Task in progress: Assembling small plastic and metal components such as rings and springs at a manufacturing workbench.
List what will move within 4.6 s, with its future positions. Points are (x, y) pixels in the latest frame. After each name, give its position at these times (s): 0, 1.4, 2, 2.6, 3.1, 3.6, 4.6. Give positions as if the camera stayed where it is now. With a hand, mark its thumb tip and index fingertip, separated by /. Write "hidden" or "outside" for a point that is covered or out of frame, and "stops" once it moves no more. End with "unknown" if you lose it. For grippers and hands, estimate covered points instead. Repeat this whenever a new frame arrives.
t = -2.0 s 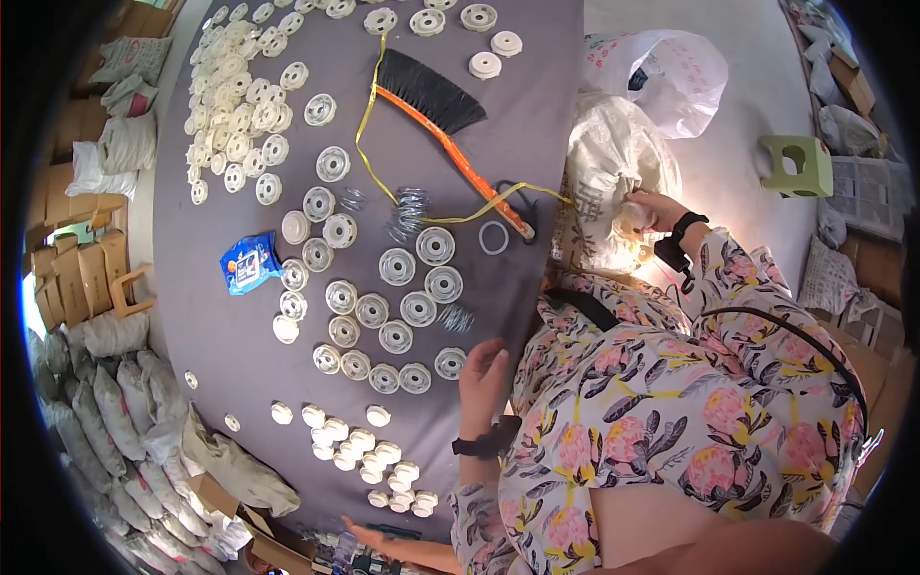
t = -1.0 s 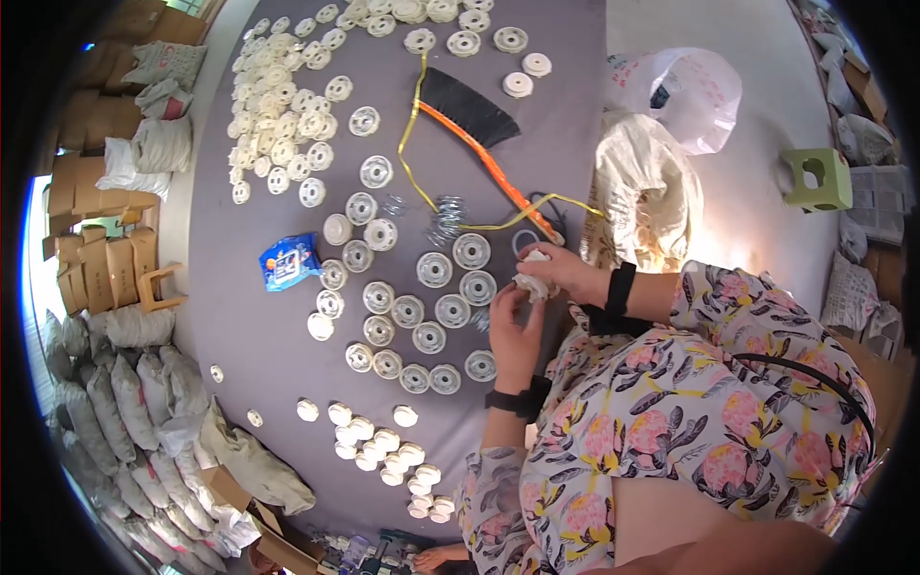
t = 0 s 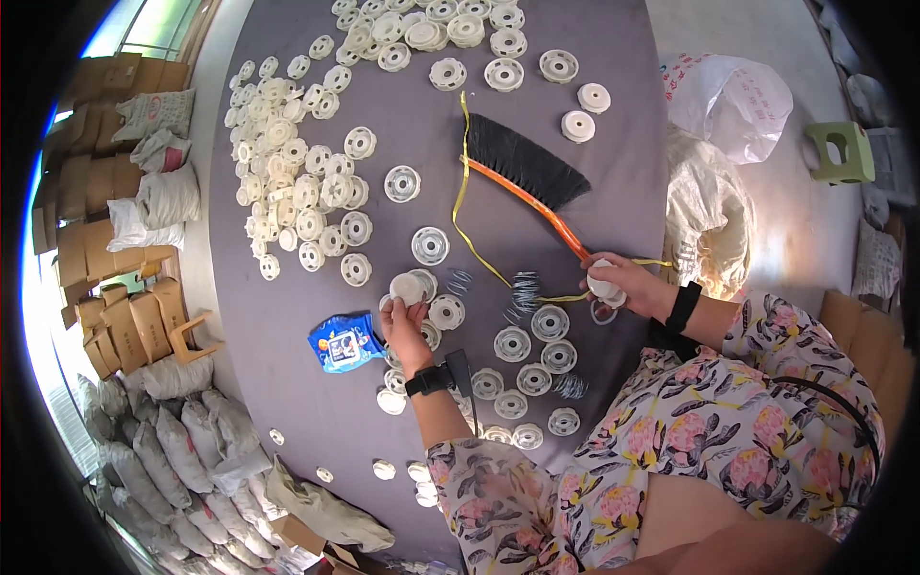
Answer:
white round plastic cap: (407, 289) (429, 291) (422, 285) stops
white round plastic cap: (602, 280) (568, 295) (509, 292) (437, 242) (425, 238) stops
white round plastic cap: (612, 295) (580, 308) (547, 294) (554, 280) (542, 338) (480, 341) (424, 327)
left hand: (396, 300)/(398, 294) (431, 302)/(417, 289) (525, 301)/(498, 270) (455, 253)/(422, 239) (557, 341)/(539, 322) (498, 341)/(463, 327) (433, 328)/(409, 321)
right hand: (591, 270)/(585, 266) (558, 276)/(552, 281) (529, 256)/(517, 279) (538, 247)/(526, 271) (530, 295)/(522, 314) (528, 308)/(526, 338) (588, 250)/(574, 274)

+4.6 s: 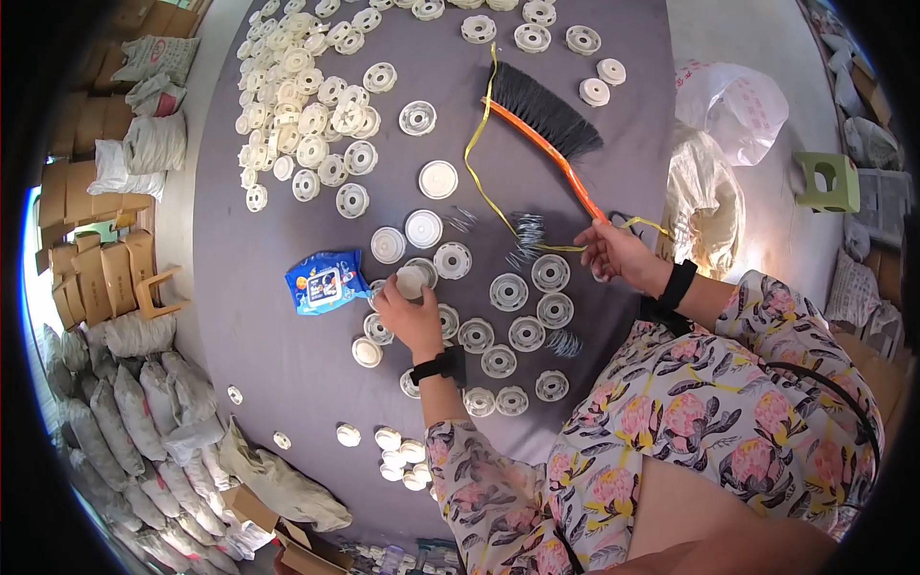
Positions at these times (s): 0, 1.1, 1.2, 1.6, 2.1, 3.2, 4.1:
white capped plastic wheel: (367, 351) (369, 362) (384, 356) (526, 291) (595, 132) stops
white round plastic cap: hidden hidden hidden hidden hidden (565, 324) (399, 363)
white round plastic cap: hidden hidden hidden hidden hidden (592, 331) (528, 336)
left hand: (419, 289)/(394, 278) (381, 350)/(359, 350) (373, 357)/(370, 354) (499, 279)/(504, 276) (596, 194)/(570, 171) (576, 334)/(560, 306) (464, 355)/(436, 339)
right hand: (596, 219)/(578, 244) (690, 221)/(686, 227) (680, 228)/(677, 230) (662, 230)/(666, 214) (653, 247)/(662, 220) (566, 323)/(551, 310) (503, 312)/(504, 324)

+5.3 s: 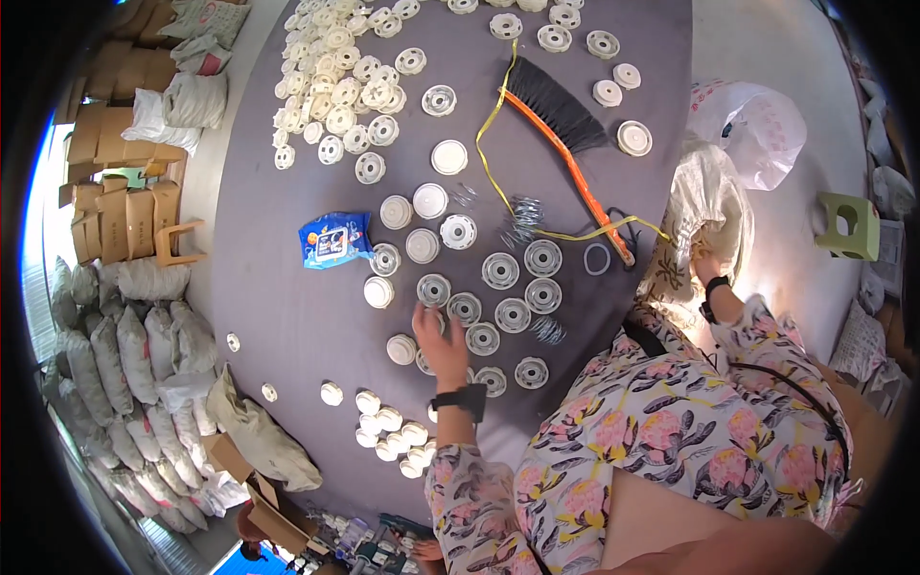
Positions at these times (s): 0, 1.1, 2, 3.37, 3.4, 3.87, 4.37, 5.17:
white round plastic cap: hidden hidden (602, 347) (400, 273) stops
white round plastic cap: hidden hidden hidden (515, 306) (510, 312) (423, 332) (425, 327) (421, 324)
white round plastic cap: hidden hidden hidden (537, 323) (536, 327) (542, 348) (555, 344) (574, 328)
left hand: (454, 322)/(434, 309) (498, 352)/(492, 343) (597, 365)/(599, 328) (504, 321)/(478, 291) (514, 326)/(490, 297) (432, 341)/(415, 334) (436, 338)/(422, 322) (431, 329)/(412, 323)
right hand: (690, 246)/(691, 247) (667, 223)/(660, 221) (608, 330)/(588, 342) (515, 289)/(513, 311) (511, 292)/(510, 316) (513, 323)/(515, 337) (529, 314)/(528, 329) (555, 298)/(547, 314)

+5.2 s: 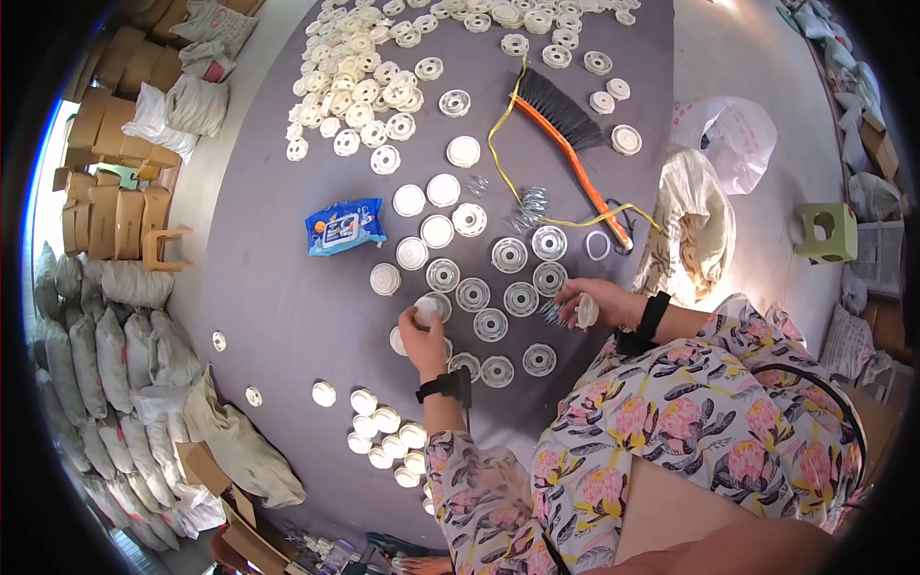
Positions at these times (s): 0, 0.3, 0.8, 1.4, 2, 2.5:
white round plastic cap: (585, 310) (576, 308) (550, 302) (445, 281) stops
left hand: (437, 316)/(418, 310) (470, 313)/(454, 299) (546, 315)/(539, 303) (461, 283)/(434, 274) (458, 298)/(439, 283) (491, 332)/(476, 314)
right hand: (566, 283)/(556, 301) (562, 277)/(551, 297) (548, 289)/(539, 293) (592, 251)/(583, 253) (676, 256)/(675, 250) (668, 238)/(676, 238)

